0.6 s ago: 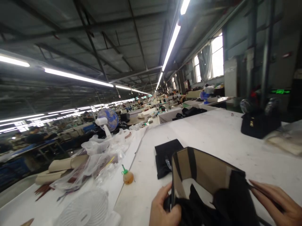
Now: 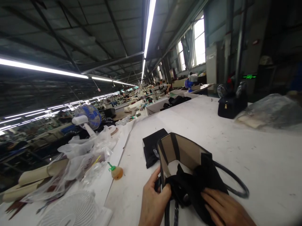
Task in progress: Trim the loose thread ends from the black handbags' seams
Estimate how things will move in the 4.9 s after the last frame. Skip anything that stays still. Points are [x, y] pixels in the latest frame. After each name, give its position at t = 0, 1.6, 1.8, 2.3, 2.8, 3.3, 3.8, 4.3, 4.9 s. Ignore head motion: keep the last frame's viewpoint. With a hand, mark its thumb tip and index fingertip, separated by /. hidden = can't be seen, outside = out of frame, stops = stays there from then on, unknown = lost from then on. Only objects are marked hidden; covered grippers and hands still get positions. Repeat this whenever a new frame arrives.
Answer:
black handbag with tan inner backing: [191, 182] [170, 188] [175, 196] [177, 190] [174, 187] [173, 187] [172, 184] [169, 180] [168, 180]
left hand: [169, 185]/[165, 166] [142, 189]/[149, 171] [145, 189]/[150, 170] [146, 189]/[151, 168] [150, 177]/[151, 169] [148, 175]/[151, 169] [149, 172]/[151, 170] [144, 172]/[147, 172] [144, 172]/[148, 173]

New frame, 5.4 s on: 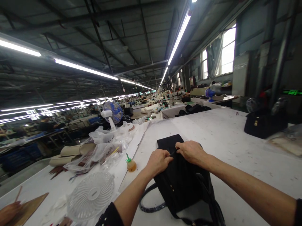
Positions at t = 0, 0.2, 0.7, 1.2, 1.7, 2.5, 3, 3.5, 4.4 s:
black handbag with tan inner backing: [182, 181] [188, 183] [184, 180] [184, 180] [187, 179] [191, 174] [189, 174] stops
left hand: [171, 158]/[170, 162] [171, 161]/[171, 164] [178, 151]/[179, 153] [182, 148]/[182, 146] [184, 147]/[186, 147] [171, 147]/[170, 152] [181, 160]/[184, 150] [190, 158]/[187, 153] [182, 146]/[180, 147]
right hand: [179, 150]/[180, 149] [188, 149]/[188, 149] [186, 145]/[188, 146] [189, 146]/[189, 146] [194, 144]/[194, 146] [206, 151]/[204, 146] [203, 162]/[203, 147] [204, 154]/[203, 147] [198, 149]/[198, 147]

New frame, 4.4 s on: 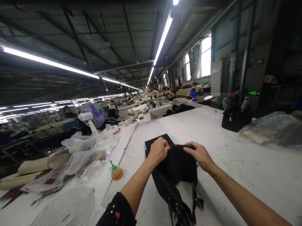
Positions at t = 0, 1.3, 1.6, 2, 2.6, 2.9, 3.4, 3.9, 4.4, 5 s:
black handbag with tan inner backing: [176, 176] [172, 173] [172, 173] [172, 173] [175, 183] stops
left hand: [169, 147]/[168, 148] [161, 149]/[161, 149] [161, 148]/[160, 150] [160, 147]/[159, 148] [162, 157]/[162, 148] [158, 156]/[158, 149] [159, 155]/[158, 153] [159, 154]/[158, 151] stops
right hand: [185, 148]/[184, 147] [174, 146]/[175, 147] [174, 146]/[175, 146] [174, 147]/[176, 147] [172, 152]/[174, 154] [174, 149]/[177, 152] [172, 150]/[173, 151] [169, 150]/[167, 149] [168, 150]/[166, 149] [171, 151]/[168, 147]

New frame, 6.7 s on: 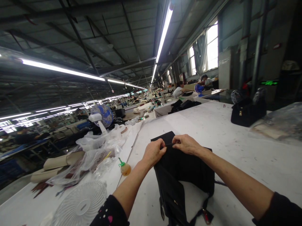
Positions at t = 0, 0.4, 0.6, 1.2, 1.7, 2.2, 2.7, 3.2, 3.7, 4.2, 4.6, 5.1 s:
left hand: [165, 149]/[164, 146] [162, 154]/[162, 152] [163, 152]/[164, 151] [164, 151]/[165, 150] [166, 150]/[166, 150] [166, 149]/[168, 149] [169, 146]/[169, 148] [168, 150]/[168, 152] [170, 147]/[169, 150] [171, 148]/[174, 145] [171, 147]/[173, 146] [171, 145]/[173, 145]
right hand: [174, 146]/[173, 145] [174, 146]/[173, 147] [175, 146]/[175, 148] [170, 147]/[169, 148] [170, 148]/[169, 149] [179, 147]/[172, 146] [172, 146]/[175, 148] [176, 152]/[177, 151] [185, 150]/[186, 150] [179, 148]/[184, 149] [176, 146]/[182, 148] [196, 128]/[194, 131]

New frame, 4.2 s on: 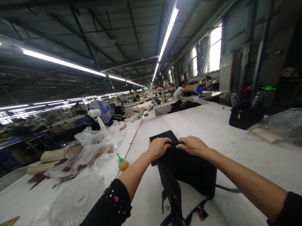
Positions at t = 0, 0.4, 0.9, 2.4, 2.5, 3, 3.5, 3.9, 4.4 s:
black handbag with tan inner backing: [183, 175] [184, 174] [184, 173] [187, 165] [188, 165] [190, 166] [192, 167] stops
left hand: [170, 146]/[172, 143] [169, 145]/[171, 144] [170, 143]/[171, 143] [172, 144]/[174, 145] [173, 144]/[174, 144] [175, 143]/[176, 143] [179, 144]/[181, 142] [179, 141]/[179, 142] [182, 143]/[181, 144]
right hand: [177, 146]/[182, 147] [175, 144]/[180, 147] [195, 127]/[193, 130] [196, 139]/[195, 140] [197, 140]/[195, 140] [200, 141]/[198, 142] [201, 142]/[199, 143] stops

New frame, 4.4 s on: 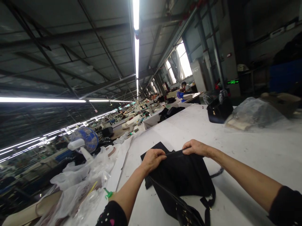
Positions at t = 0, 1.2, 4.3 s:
black handbag with tan inner backing: [180, 182] [178, 184] [155, 212]
left hand: [166, 158]/[166, 159] [140, 215]/[144, 198] [129, 214]/[145, 201]
right hand: [184, 153]/[183, 154] [197, 161]/[197, 162] [187, 178]/[188, 178]

